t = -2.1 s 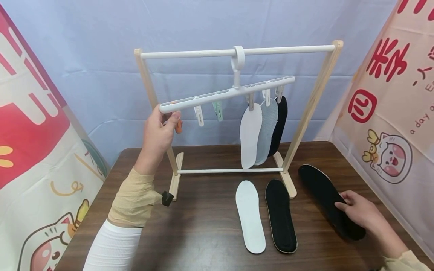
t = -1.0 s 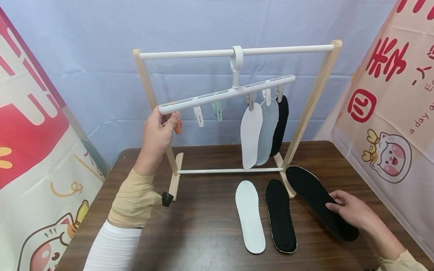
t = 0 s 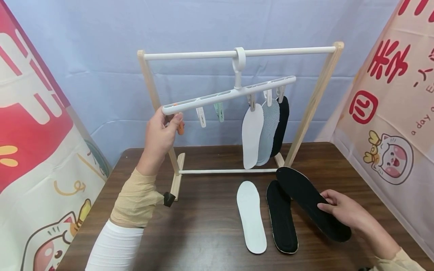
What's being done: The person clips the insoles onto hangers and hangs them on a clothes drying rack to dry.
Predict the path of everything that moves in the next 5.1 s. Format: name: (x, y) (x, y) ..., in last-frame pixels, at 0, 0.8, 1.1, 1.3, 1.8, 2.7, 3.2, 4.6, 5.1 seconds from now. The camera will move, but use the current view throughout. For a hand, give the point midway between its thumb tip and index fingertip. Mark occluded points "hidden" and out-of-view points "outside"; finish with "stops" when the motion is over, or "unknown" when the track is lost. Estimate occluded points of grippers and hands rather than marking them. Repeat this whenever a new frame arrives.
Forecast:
black insole: (312, 203) (302, 203) (297, 202) (293, 202) (285, 200) (270, 196) (259, 196) (232, 185) (222, 182)
right hand: (321, 201) (311, 201) (306, 200) (303, 201) (295, 201) (280, 198) (270, 197) (248, 189) (237, 187)

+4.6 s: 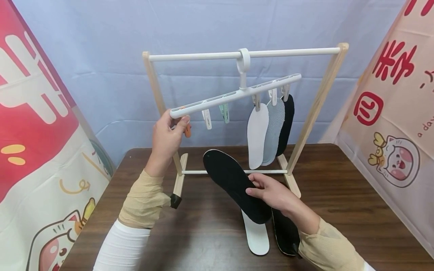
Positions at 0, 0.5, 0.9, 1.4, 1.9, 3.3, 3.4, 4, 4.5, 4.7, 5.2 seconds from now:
black insole: (235, 185) (223, 182) (217, 179) (209, 177) (204, 174) (200, 174) (200, 174) (196, 167) (195, 161) (189, 158) (189, 158)
right hand: (251, 190) (240, 187) (234, 183) (227, 184) (221, 182) (214, 181) (214, 181) (212, 180) (218, 179) (222, 179) (235, 177)

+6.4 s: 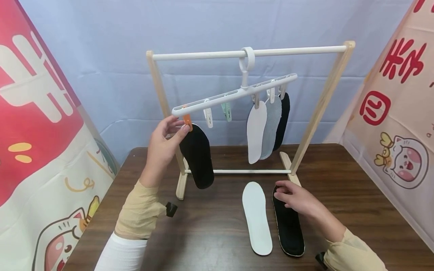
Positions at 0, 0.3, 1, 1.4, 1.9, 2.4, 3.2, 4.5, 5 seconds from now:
left hand: (189, 122) (186, 123) (185, 129) (193, 136) (206, 132) (216, 127) (220, 119) (218, 110) (218, 110)
right hand: (280, 189) (288, 191) (298, 199) (298, 202) (299, 207) (299, 208) (298, 210) (296, 206) (295, 206)

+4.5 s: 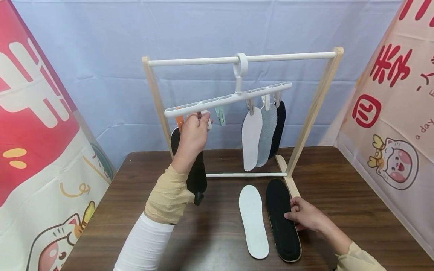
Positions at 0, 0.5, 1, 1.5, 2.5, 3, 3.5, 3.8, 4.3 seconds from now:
black insole: (283, 220) (282, 220) (280, 218) (278, 217) (267, 212) (261, 207) (254, 202) (251, 200) (250, 197)
right hand: (292, 209) (291, 208) (289, 207) (286, 207) (273, 204) (267, 199) (260, 195) (259, 193) (257, 191)

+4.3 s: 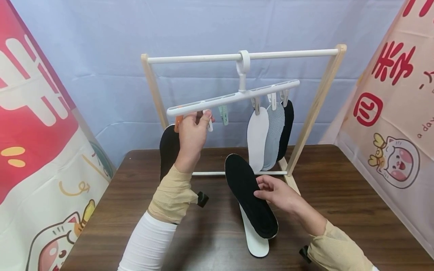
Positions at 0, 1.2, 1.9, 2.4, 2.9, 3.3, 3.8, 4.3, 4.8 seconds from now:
black insole: (250, 196) (242, 188) (236, 183) (234, 182) (232, 178) (231, 176) (229, 173) (227, 170) (225, 168)
right hand: (257, 189) (250, 182) (245, 178) (243, 177) (241, 173) (241, 171) (239, 169) (238, 167) (236, 164)

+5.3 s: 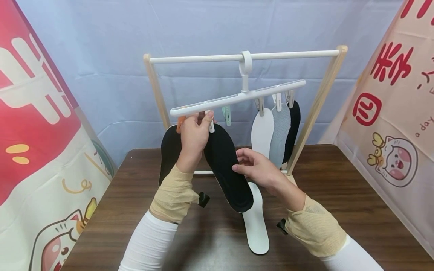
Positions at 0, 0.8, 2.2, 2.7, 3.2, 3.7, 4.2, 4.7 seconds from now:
black insole: (227, 167) (226, 169) (223, 163) (223, 160) (221, 155) (219, 153) (217, 150) (208, 150)
left hand: (217, 114) (216, 114) (218, 118) (218, 119) (218, 123) (217, 131) (216, 145) (212, 160)
right hand: (237, 164) (235, 164) (237, 165) (241, 167) (244, 173) (250, 179) (257, 188) (265, 196)

